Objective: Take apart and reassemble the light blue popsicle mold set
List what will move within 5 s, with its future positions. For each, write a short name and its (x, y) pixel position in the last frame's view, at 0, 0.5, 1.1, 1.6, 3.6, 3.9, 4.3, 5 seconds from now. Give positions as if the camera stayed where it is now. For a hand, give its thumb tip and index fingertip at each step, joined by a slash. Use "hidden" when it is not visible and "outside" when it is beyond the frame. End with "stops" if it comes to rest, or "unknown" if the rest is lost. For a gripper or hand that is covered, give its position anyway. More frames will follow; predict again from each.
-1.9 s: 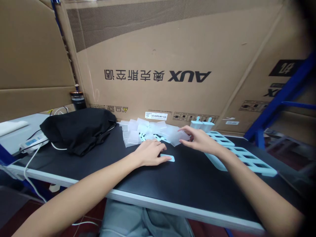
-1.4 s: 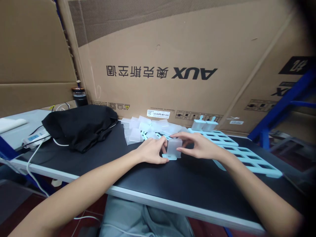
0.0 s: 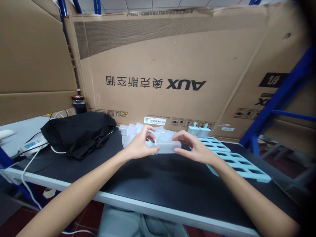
translucent popsicle cup: (168, 147) (138, 165) (137, 167) (138, 167) (218, 134) (214, 135) stops
light blue slotted lid: (156, 145) (135, 155) (138, 157) (139, 158) (220, 128) (216, 130) stops
light blue popsicle stick: hidden (147, 150) (144, 145) (147, 138) (222, 125) (219, 127) stops
left hand: (159, 150)/(156, 134) (140, 161)/(137, 157) (134, 174)/(140, 158) (136, 173)/(138, 150) (147, 177)/(148, 173) stops
right hand: (176, 148)/(171, 140) (158, 150)/(155, 148) (148, 150)/(146, 145) (146, 147)/(146, 141) (210, 131)/(221, 127) (208, 135)/(220, 129) (207, 135)/(219, 130) (212, 131)/(220, 130)

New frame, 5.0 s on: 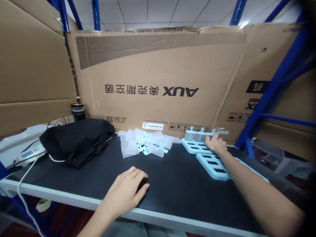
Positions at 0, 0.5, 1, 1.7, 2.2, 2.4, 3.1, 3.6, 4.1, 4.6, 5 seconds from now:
translucent popsicle cup: hidden hidden hidden (162, 141) (170, 142) (168, 145) (161, 159) (159, 158) (159, 150) (161, 171) (161, 175)
light blue slotted lid: hidden hidden hidden hidden (157, 159) (158, 166) (159, 168) (158, 168) (148, 148) (164, 175) (164, 179)
left hand: (146, 184)/(148, 180) (146, 184)/(148, 180) (146, 184)/(148, 180) (151, 161)/(147, 159) (156, 163)/(154, 162) (157, 169)/(156, 164) (158, 172)/(153, 157) (157, 172)/(153, 159) (151, 149)/(145, 141) (166, 180)/(167, 175) (164, 182)/(167, 178)
right hand: (207, 135)/(215, 134) (207, 135)/(214, 134) (200, 131)/(202, 127) (165, 146)/(163, 141) (169, 147)/(171, 143) (169, 151)/(167, 143) (166, 163)/(155, 151) (163, 164)/(154, 156) (165, 156)/(158, 151) (161, 157)/(156, 152) (160, 156)/(156, 152)

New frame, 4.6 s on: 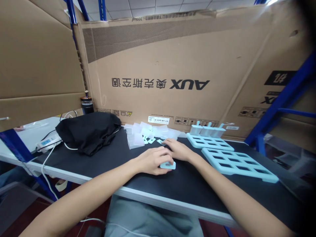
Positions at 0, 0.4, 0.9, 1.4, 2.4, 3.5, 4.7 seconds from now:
translucent popsicle cup: (165, 162) (165, 166) (167, 165) (159, 154) (161, 167) (161, 153) (158, 147)
light blue slotted lid: (168, 166) (168, 170) (170, 169) (162, 150) (167, 169) (167, 153) (161, 141)
left hand: (169, 170)/(171, 167) (168, 172)/(171, 169) (172, 174)/(174, 169) (166, 156)/(164, 148) (168, 175)/(167, 165) (169, 162)/(167, 151) (161, 150)/(162, 141)
right hand: (166, 150)/(161, 145) (165, 149)/(161, 146) (164, 149)/(166, 150) (169, 140)/(168, 135) (150, 139)/(146, 129) (152, 133)/(149, 133) (158, 146)/(160, 142)

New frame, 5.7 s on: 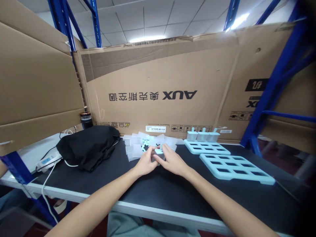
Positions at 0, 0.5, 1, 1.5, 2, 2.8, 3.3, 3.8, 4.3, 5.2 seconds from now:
translucent popsicle cup: (157, 157) (158, 157) (158, 158) (158, 159) (161, 156) (216, 137) hidden hidden hidden (218, 147)
light blue slotted lid: (159, 151) (159, 151) (160, 152) (160, 153) (163, 148) (217, 130) hidden hidden hidden (220, 142)
light blue popsicle stick: (161, 147) (161, 147) (162, 148) (162, 149) (165, 144) (220, 125) hidden hidden hidden (221, 138)
left hand: (159, 160)/(160, 151) (159, 160)/(160, 151) (159, 160)/(159, 152) (160, 161)/(160, 152) (164, 162)/(160, 153) (164, 165)/(163, 157) (163, 166)/(164, 162) (164, 168)/(165, 165) (164, 168)/(165, 166) (161, 168)/(165, 161)
right hand: (156, 155)/(159, 153) (156, 156)/(159, 154) (156, 156)/(161, 156) (157, 156)/(160, 154) (159, 151)/(161, 146) (209, 130)/(216, 126) unknown

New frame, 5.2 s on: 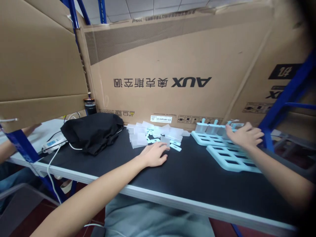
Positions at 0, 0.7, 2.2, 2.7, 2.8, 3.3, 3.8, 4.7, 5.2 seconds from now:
translucent popsicle cup: (165, 142) (164, 152) (166, 148) (165, 150) (165, 150) (163, 152) (162, 151) (164, 151) (164, 152)
light blue slotted lid: (176, 147) (176, 148) (172, 147) (171, 149) (170, 150) (169, 151) (168, 150) (170, 151) (170, 152)
left hand: (166, 156)/(170, 150) (163, 158)/(166, 152) (174, 156)/(169, 139) (176, 159)/(174, 139) (175, 159)/(174, 141) (173, 159)/(175, 145) (172, 157)/(174, 144) (172, 158)/(175, 144) (173, 160)/(175, 146)
right hand: (226, 126)/(246, 124) (178, 151)/(176, 148) (172, 144)/(168, 142) (171, 146)/(165, 141) (170, 147)/(163, 143) (172, 150)/(166, 142) (171, 149)/(171, 146) (173, 150)/(173, 144) (172, 150)/(173, 144)

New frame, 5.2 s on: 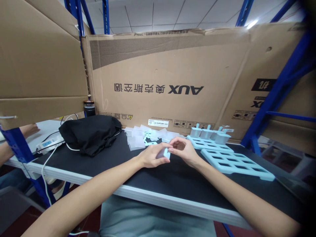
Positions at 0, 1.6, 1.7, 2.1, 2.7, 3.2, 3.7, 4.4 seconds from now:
translucent popsicle cup: (161, 153) (164, 161) (164, 162) (163, 159) (166, 153) (166, 151) (181, 137) hidden
light blue slotted lid: (167, 153) (169, 160) (169, 162) (168, 158) (170, 145) (167, 143) (182, 132) hidden
light blue popsicle stick: hidden hidden hidden hidden (179, 132) (168, 139) (185, 129) hidden
left hand: (170, 161)/(172, 148) (171, 167)/(172, 159) (171, 168)/(172, 160) (171, 164)/(173, 156) (164, 153)/(166, 143) (167, 155)/(161, 145) (166, 151)/(163, 145) (163, 154)/(164, 152)

